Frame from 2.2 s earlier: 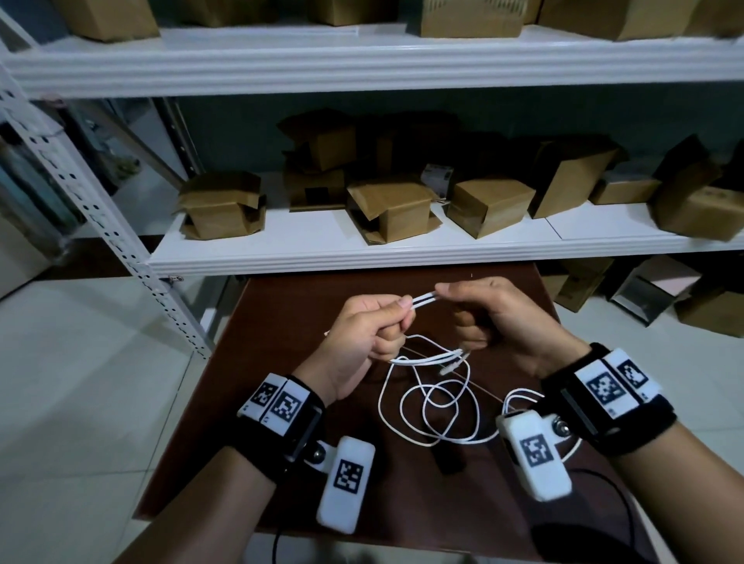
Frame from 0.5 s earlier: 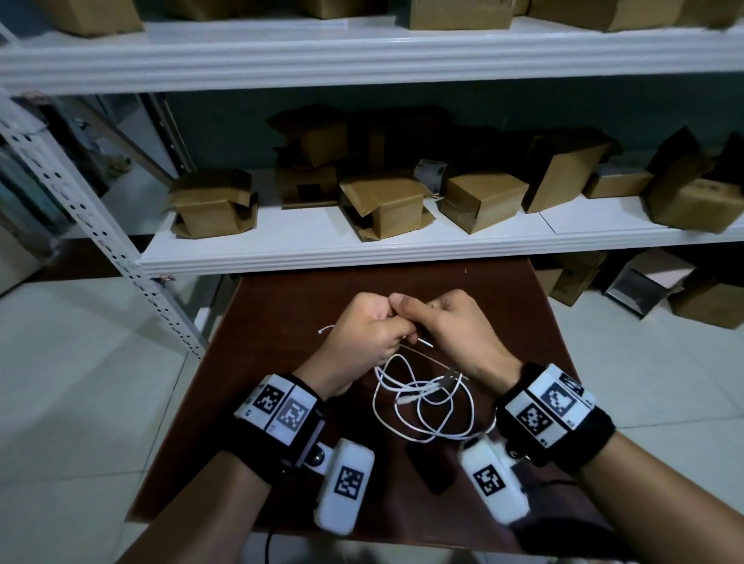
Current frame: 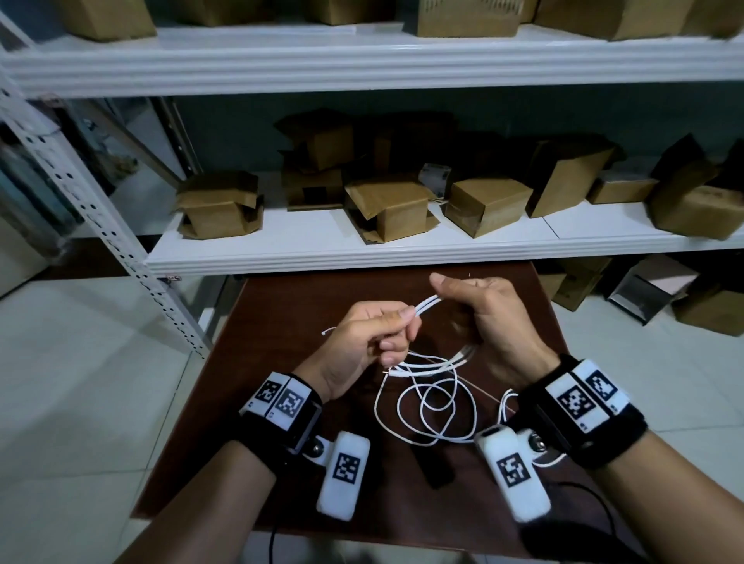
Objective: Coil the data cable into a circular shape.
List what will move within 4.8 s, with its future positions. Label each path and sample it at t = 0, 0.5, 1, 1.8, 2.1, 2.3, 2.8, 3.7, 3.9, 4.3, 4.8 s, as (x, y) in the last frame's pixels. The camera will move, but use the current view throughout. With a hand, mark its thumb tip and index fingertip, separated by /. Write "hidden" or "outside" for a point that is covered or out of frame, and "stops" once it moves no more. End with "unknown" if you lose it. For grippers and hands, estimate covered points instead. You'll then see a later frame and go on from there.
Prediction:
white data cable: (425, 366) (438, 346) (437, 345) (438, 337) (437, 340) (427, 345) (421, 402) (419, 356) (415, 364) (419, 400) (410, 380)
left hand: (411, 310)/(410, 335) (400, 289)/(417, 310) (406, 298)/(430, 305) (415, 308)/(436, 289) (398, 289)/(414, 294) (386, 288)/(395, 300) (416, 336)/(416, 362) (398, 300)/(404, 308) (391, 294)/(392, 320) (412, 337)/(407, 362) (398, 296)/(393, 327)
right hand: (430, 281)/(478, 305) (461, 261)/(499, 285) (474, 266)/(500, 298) (479, 262)/(506, 301) (473, 266)/(496, 309) (459, 273)/(479, 317) (415, 361)/(432, 373) (436, 275)/(469, 306) (430, 279)/(457, 315) (411, 342)/(421, 368) (410, 285)/(441, 319)

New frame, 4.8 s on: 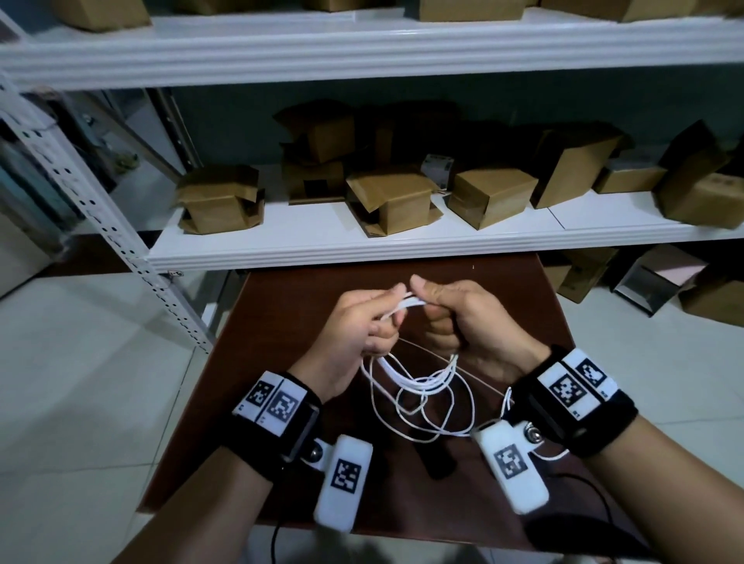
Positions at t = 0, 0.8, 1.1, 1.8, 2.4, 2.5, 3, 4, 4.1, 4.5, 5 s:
white data cable: (415, 374) (421, 376) (423, 397) (424, 349) (415, 367) (414, 370) (425, 379) (418, 375) (419, 378) (420, 392) (427, 365)
left hand: (403, 289)/(398, 320) (411, 299)/(402, 329) (426, 318)/(411, 352) (397, 281)/(395, 310) (393, 296)/(375, 329) (396, 300)/(376, 332) (415, 309)/(391, 340) (401, 308)/(384, 334) (401, 304)/(384, 331) (408, 321)/(402, 343) (401, 285)/(403, 324)
right hand: (414, 278)/(447, 313) (421, 308)/(431, 333) (426, 352)/(428, 355) (449, 291)/(486, 287) (439, 304)/(471, 313) (432, 296)/(464, 316) (417, 323)/(442, 345) (418, 301)/(431, 324) (410, 296)/(436, 320) (405, 301)/(421, 344) (429, 268)/(466, 293)

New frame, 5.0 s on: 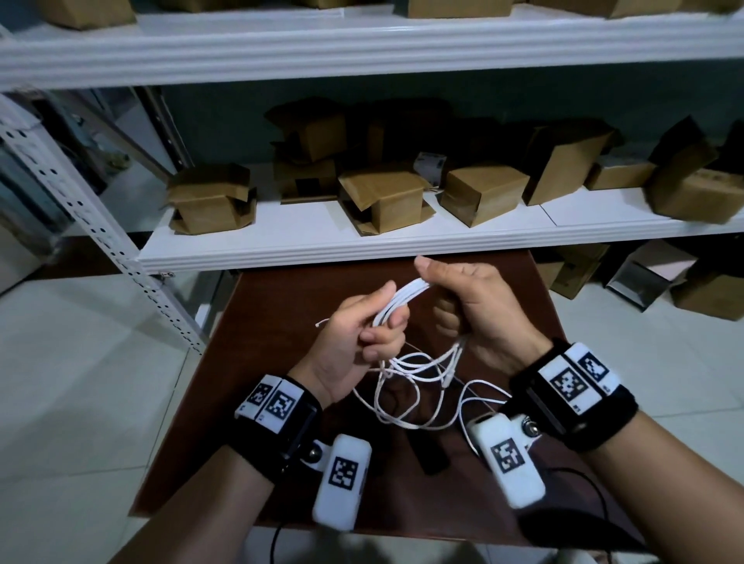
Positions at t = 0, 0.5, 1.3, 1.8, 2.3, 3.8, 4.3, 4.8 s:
white data cable: (416, 363) (427, 341) (418, 329) (442, 310) (497, 261) (432, 297) (397, 300) (414, 380)
left hand: (389, 284)/(392, 323) (396, 290)/(400, 314) (392, 286)/(408, 295) (402, 317)/(396, 319) (353, 367)/(340, 356) (386, 274)/(397, 297) (352, 266)/(352, 298) (428, 308)/(401, 346)
right hand: (417, 266)/(454, 291) (451, 249)/(480, 278) (452, 245)/(481, 276) (487, 237)/(513, 266) (556, 208)/(586, 246) (476, 241)/(492, 277) (429, 263)/(440, 307) (413, 323)/(431, 334)

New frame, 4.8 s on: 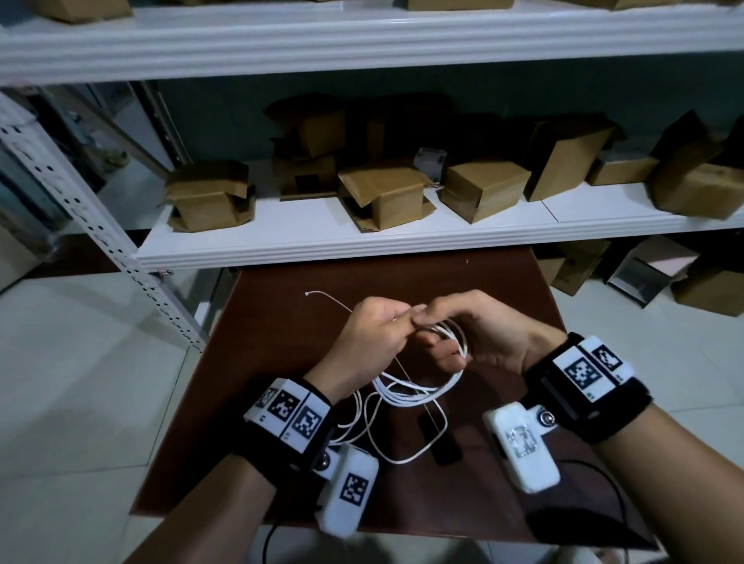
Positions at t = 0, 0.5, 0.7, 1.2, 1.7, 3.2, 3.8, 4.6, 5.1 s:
white data cable: (416, 378) (406, 378) (402, 370) (421, 310) (423, 303) (410, 320) (410, 383) (413, 389) (412, 342)
left hand: (430, 305)/(403, 344) (394, 283)/(397, 334) (391, 288)/(398, 334) (363, 263)/(408, 306) (387, 290)/(404, 311) (386, 274)/(383, 302) (419, 318)/(415, 341) (421, 328)/(401, 357) (400, 292)/(390, 320)
right hand: (416, 320)/(434, 331) (394, 301)/(407, 336) (401, 292)/(434, 316) (453, 239)/(484, 270) (457, 241)/(486, 273) (433, 269)/(464, 299) (403, 289)/(437, 331) (427, 363)/(437, 375) (423, 298)/(460, 293)

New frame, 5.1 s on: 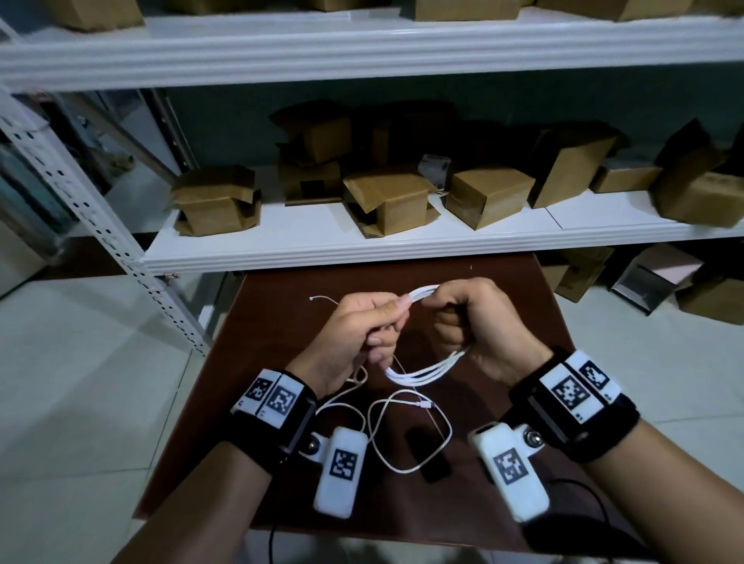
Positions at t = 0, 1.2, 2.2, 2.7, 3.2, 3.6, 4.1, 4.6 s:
white data cable: (418, 349) (416, 347) (421, 385) (421, 328) (446, 293) (448, 287) (419, 303) (410, 311)
left hand: (406, 299)/(396, 326) (412, 295)/(394, 326) (432, 317)/(407, 349) (391, 291)/(397, 313) (445, 333)/(448, 312) (423, 315)/(438, 300) (372, 285)/(397, 306) (375, 269)/(374, 303)
right hand: (430, 305)/(467, 300) (434, 309)/(465, 309) (424, 355)/(426, 353) (443, 300)/(477, 301) (482, 274)/(515, 289) (485, 270)/(516, 288) (447, 291)/(474, 306) (432, 293)/(457, 312)

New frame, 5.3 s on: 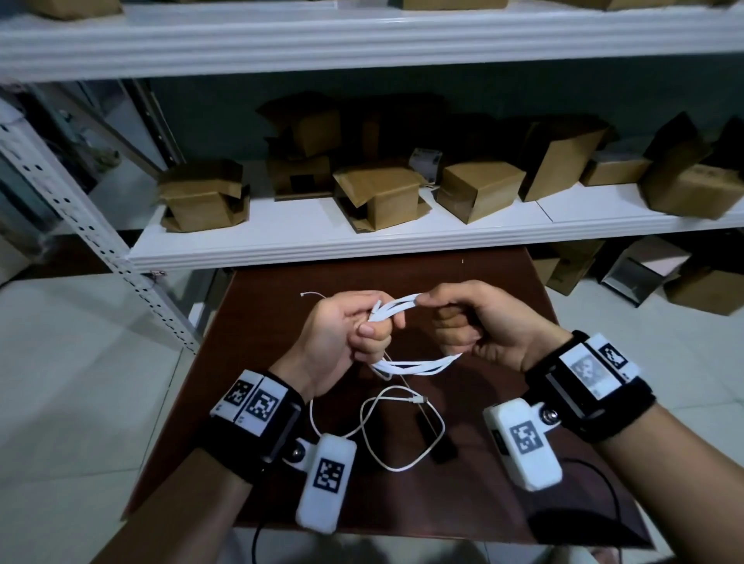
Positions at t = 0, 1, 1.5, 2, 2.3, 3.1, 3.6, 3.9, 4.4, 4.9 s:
white data cable: (410, 340) (402, 373) (409, 320) (408, 349) (401, 383) (409, 317) (397, 300) (395, 305) (399, 322) (404, 374)
left hand: (379, 295)/(397, 323) (396, 300)/(391, 297) (373, 268)/(374, 300) (392, 286)/(375, 318) (422, 324)/(394, 355) (387, 280)/(383, 306) (354, 252)/(365, 281) (371, 253)/(367, 295) (382, 269)/(361, 310) (413, 295)/(388, 333)
right hand: (422, 303)/(455, 308) (392, 302)/(429, 325) (428, 268)/(452, 305) (442, 302)/(418, 353) (411, 351)/(414, 377) (430, 285)/(470, 292) (420, 283)/(457, 285) (425, 289)/(461, 290) (418, 307)/(455, 306) (399, 341)/(405, 344)

